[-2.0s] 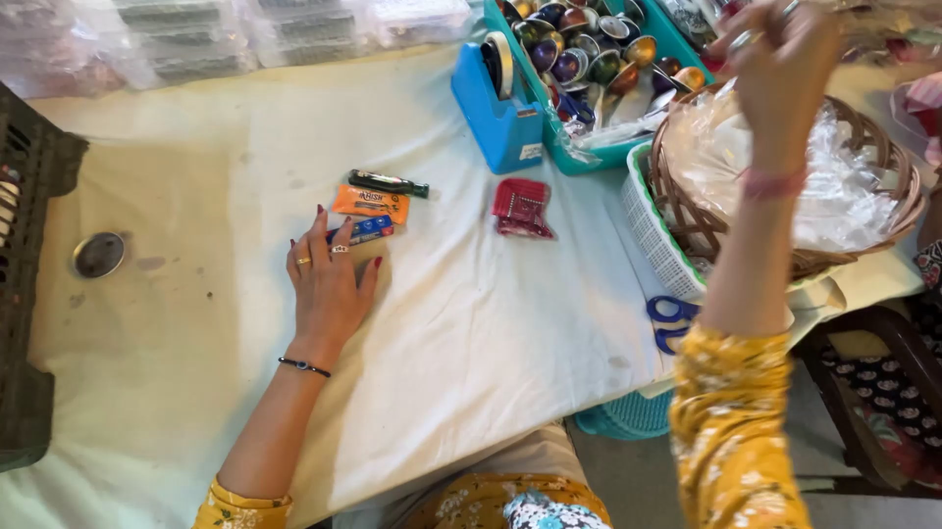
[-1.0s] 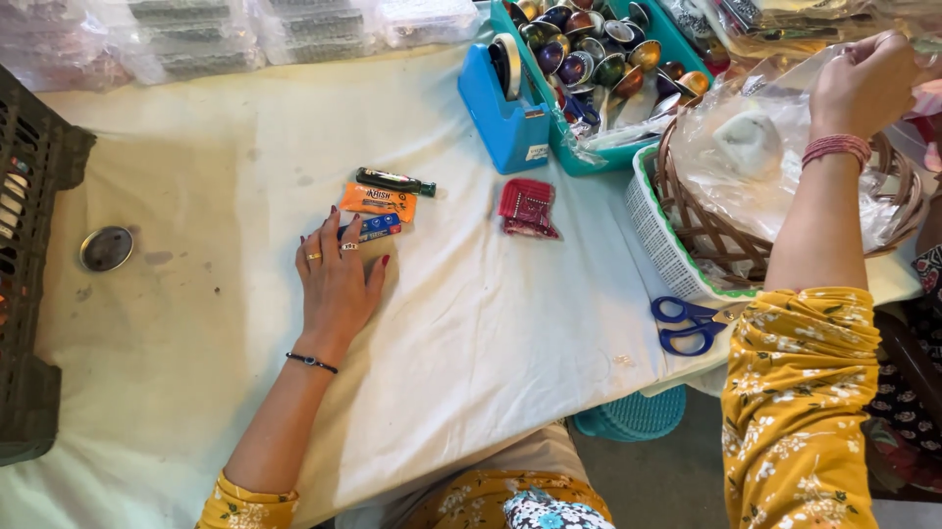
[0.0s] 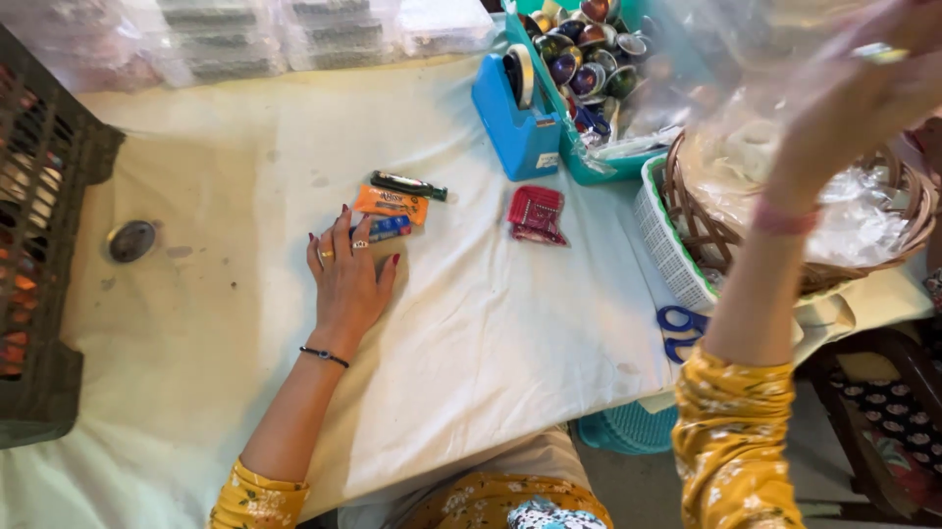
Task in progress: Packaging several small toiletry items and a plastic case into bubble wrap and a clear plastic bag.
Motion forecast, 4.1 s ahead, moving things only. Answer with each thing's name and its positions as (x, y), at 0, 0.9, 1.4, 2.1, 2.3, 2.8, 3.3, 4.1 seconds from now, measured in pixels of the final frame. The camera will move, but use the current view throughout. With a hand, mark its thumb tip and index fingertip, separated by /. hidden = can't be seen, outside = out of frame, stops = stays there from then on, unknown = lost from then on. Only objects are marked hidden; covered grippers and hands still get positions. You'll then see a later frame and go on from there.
small dark green bottle: (408, 185) (408, 185) (408, 185) (430, 196) (438, 185) (426, 243) (399, 257) (397, 280)
small clear plastic bag: (751, 59) (375, 250) (381, 314) (390, 318) (393, 315) (390, 322) (387, 338) (414, 339)
left hand: (394, 259)/(366, 218) (310, 226)/(313, 228) (394, 287)/(379, 259) (396, 285)/(395, 271) (395, 280)/(395, 267) (400, 284)/(396, 277) (407, 283)/(403, 279) (407, 281)/(412, 248)
right hand: (879, 56)/(861, 62) (448, 239)/(433, 225) (446, 264)/(423, 265) (456, 215)/(460, 204) (480, 186)/(480, 172) (459, 221)/(445, 204) (435, 243)/(423, 217) (421, 247)/(416, 235)

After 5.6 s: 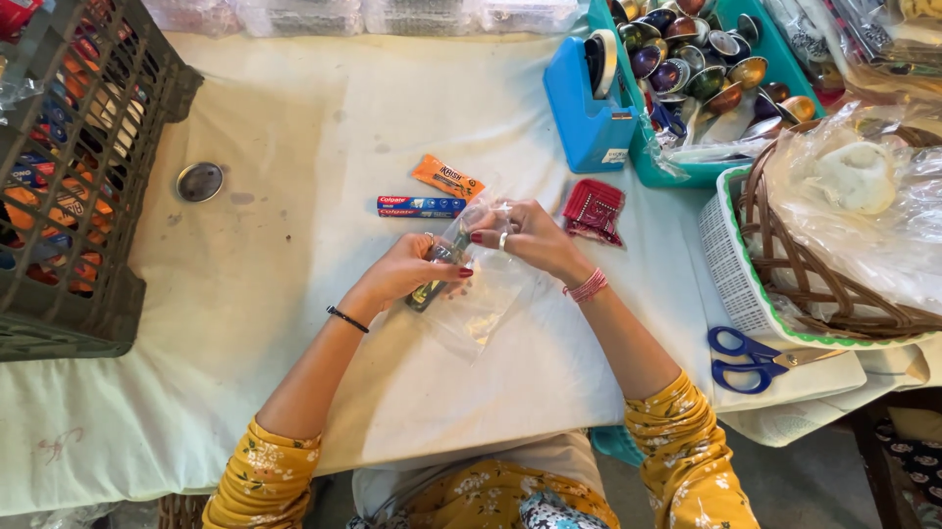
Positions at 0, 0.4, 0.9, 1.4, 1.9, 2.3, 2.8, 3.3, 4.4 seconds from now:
small Colgate toothpaste box: (421, 207) (421, 207) (445, 212) (541, 163) (538, 178) (488, 225) (460, 252) (454, 276) (451, 274)
orange sachet: (447, 178) (447, 178) (447, 178) (447, 178) (447, 178) (447, 178) (447, 178) (447, 178) (519, 187)
left hand: (468, 273)/(464, 269) (468, 287)/(462, 279) (466, 286)/(465, 279) (469, 280)/(464, 272) (467, 276)/(466, 266) (468, 270)/(467, 265) (458, 251)/(463, 247) (463, 261)/(466, 256) (460, 259)/(465, 251)
right hand: (475, 238)/(472, 233) (523, 178)/(514, 180) (480, 236)/(474, 213) (582, 150)/(593, 131) (576, 153)/(582, 133) (514, 187)/(517, 173) (495, 212)/(495, 211) (487, 215)/(480, 178) (545, 185)/(539, 170)

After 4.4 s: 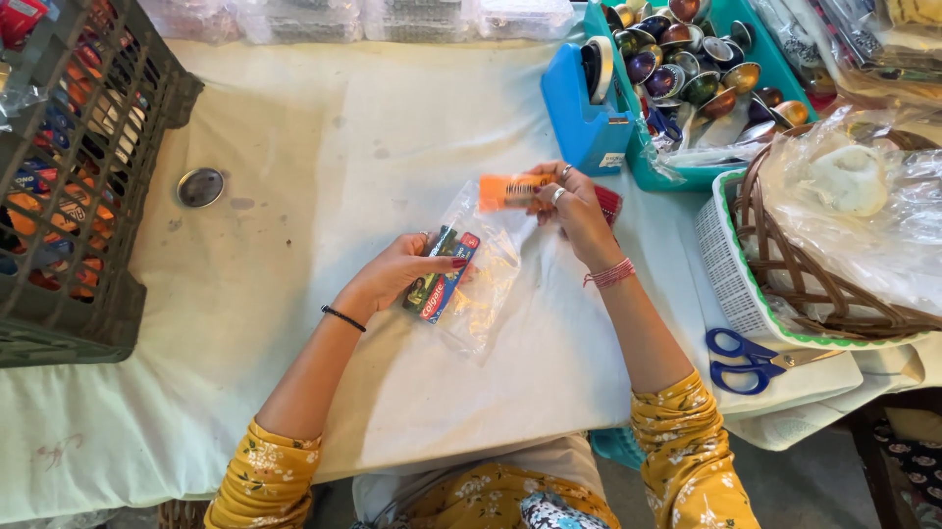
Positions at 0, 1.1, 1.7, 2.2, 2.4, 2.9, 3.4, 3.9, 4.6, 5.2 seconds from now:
small dark green bottle: (428, 269) (423, 238) (417, 245) (421, 235) (410, 245) (416, 243) (417, 248) (430, 247) (419, 252) (425, 261)
small Colgate toothpaste box: (449, 278) (449, 241) (440, 241) (445, 231) (435, 236) (434, 232) (438, 237) (451, 235) (440, 240) (448, 252)
orange sachet: (515, 191) (487, 227) (458, 252) (456, 248) (452, 246) (457, 239) (461, 244) (471, 243) (468, 249) (474, 255)
small clear plastic bag: (468, 272) (462, 218) (448, 231) (457, 219) (441, 225) (442, 214) (446, 224) (462, 222) (449, 228) (452, 236)
left hand: (458, 262)/(462, 255) (444, 244)/(439, 218) (417, 215)/(415, 199) (438, 262)/(449, 230) (441, 255)/(441, 234) (436, 241)/(436, 230) (444, 240)/(443, 224) (447, 250)/(447, 234) (453, 241)/(448, 236) (449, 234)/(450, 228)
right hand: (542, 188)/(535, 174) (504, 215)/(500, 199) (489, 268)/(500, 246) (498, 257)/(489, 256) (478, 261)/(484, 256) (481, 249)/(481, 241) (472, 239)/(478, 228) (494, 217)/(491, 215) (470, 246)/(468, 236) (469, 241)/(465, 237)

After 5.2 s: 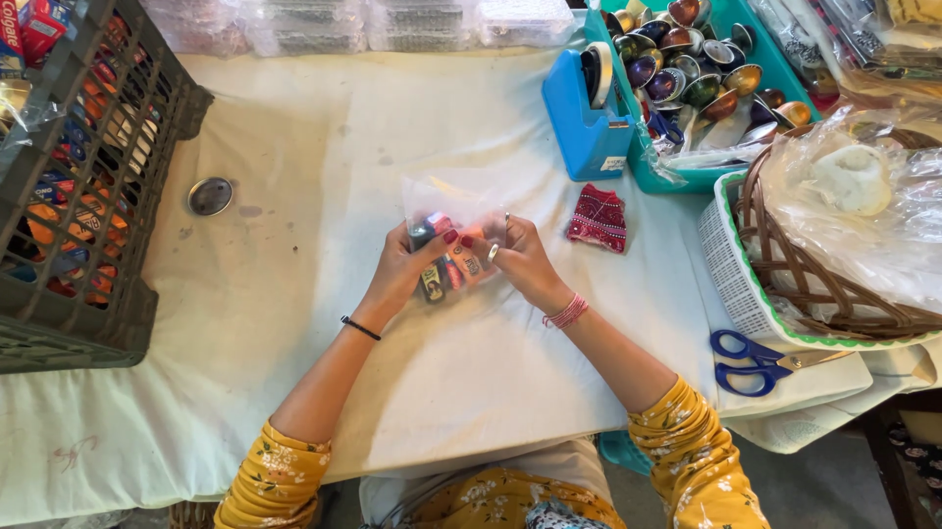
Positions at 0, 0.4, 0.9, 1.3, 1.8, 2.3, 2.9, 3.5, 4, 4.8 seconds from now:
small dark green bottle: (427, 263) (431, 262) (417, 272) (418, 278) (413, 249) (424, 253) (433, 268) (425, 269) stops
small Colgate toothpaste box: (449, 253) (452, 250) (442, 277) (440, 288) (437, 247) (446, 250) (458, 263) (446, 261) (439, 257) (447, 263)
orange sachet: (474, 256) (477, 256) (465, 298) (459, 314) (470, 253) (476, 251) (488, 266) (476, 265) stops
small clear plastic bag: (453, 238) (455, 237) (454, 263) (453, 282) (450, 228) (461, 230) (467, 235) (455, 239) (450, 234) (457, 239)
left hand: (450, 236)/(451, 230) (454, 241)/(456, 222) (455, 264)/(468, 248) (458, 281)/(467, 267) (439, 233)/(452, 218) (434, 219)/(455, 222) (444, 223)/(456, 210) (418, 212)/(436, 201) (412, 208)/(428, 198) (421, 210)/(437, 216)
right hand: (470, 242)/(466, 239) (505, 210)/(493, 201) (522, 211)/(520, 236) (509, 237)/(500, 257) (546, 182)/(516, 178) (494, 215)/(491, 199) (488, 221)/(481, 220) (464, 273)/(456, 259) (467, 264)/(462, 248) (495, 213)/(492, 212)

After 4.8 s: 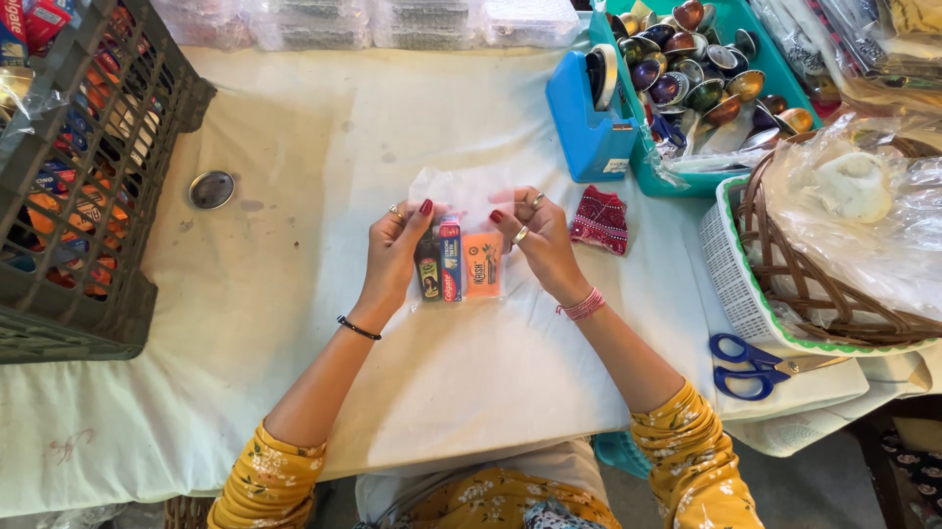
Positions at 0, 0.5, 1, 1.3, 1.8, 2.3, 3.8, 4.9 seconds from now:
small clear plastic bag: (461, 238) (460, 253) (452, 249) (459, 261) (467, 268) stops
left hand: (425, 208)/(441, 214) (417, 212)/(419, 213) (404, 212)/(385, 201) (457, 248)/(435, 203) (310, 362)/(282, 328) (155, 525)/(153, 523) unknown
right hand: (500, 212)/(496, 211) (491, 216)/(490, 215) (480, 234)/(479, 203) (494, 244)/(473, 220) (489, 247)/(471, 224) (494, 249)/(475, 228) (501, 247)/(481, 227) (502, 248)/(482, 228)

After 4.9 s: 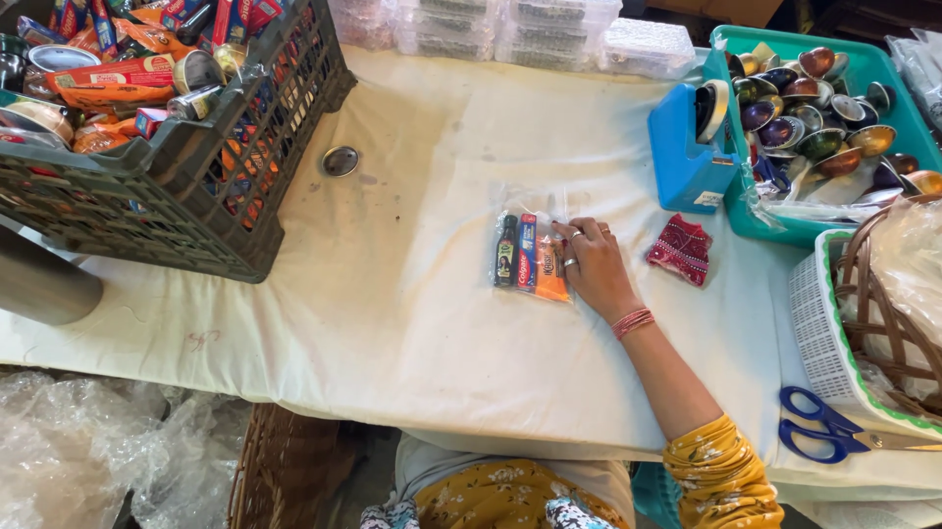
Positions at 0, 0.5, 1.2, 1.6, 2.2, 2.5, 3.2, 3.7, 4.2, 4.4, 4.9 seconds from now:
small dark green bottle: (506, 251) (506, 251) (506, 251) (506, 251) (506, 251) (506, 251) (506, 251) (519, 246) (595, 142) (511, 209) (528, 211)
small Colgate toothpaste box: (527, 253) (527, 253) (527, 253) (527, 253) (527, 253) (527, 253) (527, 253) (537, 251) (596, 163) (517, 224) (537, 223)
orange sachet: (551, 267) (551, 267) (551, 267) (551, 267) (551, 267) (551, 267) (551, 267) (560, 273) (593, 202) (527, 260) (537, 257)
small clear plastic bag: (533, 245) (533, 245) (533, 245) (533, 245) (533, 245) (533, 245) (533, 245) (543, 240) (599, 159) (525, 215) (535, 215)
clear plastic hinged case: hidden hidden (123, 249) (543, 199) (520, 205) (514, 208) (453, 181) (468, 186) (498, 202) (516, 211) (513, 200)
right hand: (571, 249)/(556, 226) (573, 248)/(557, 226) (576, 250)/(562, 226) (585, 233)/(609, 193) (566, 241)/(591, 200) (561, 245)/(582, 205) (561, 219)/(586, 182) (567, 208)/(566, 207) (674, 156)/(678, 161) (585, 202)/(594, 194) (565, 213)/(571, 218)

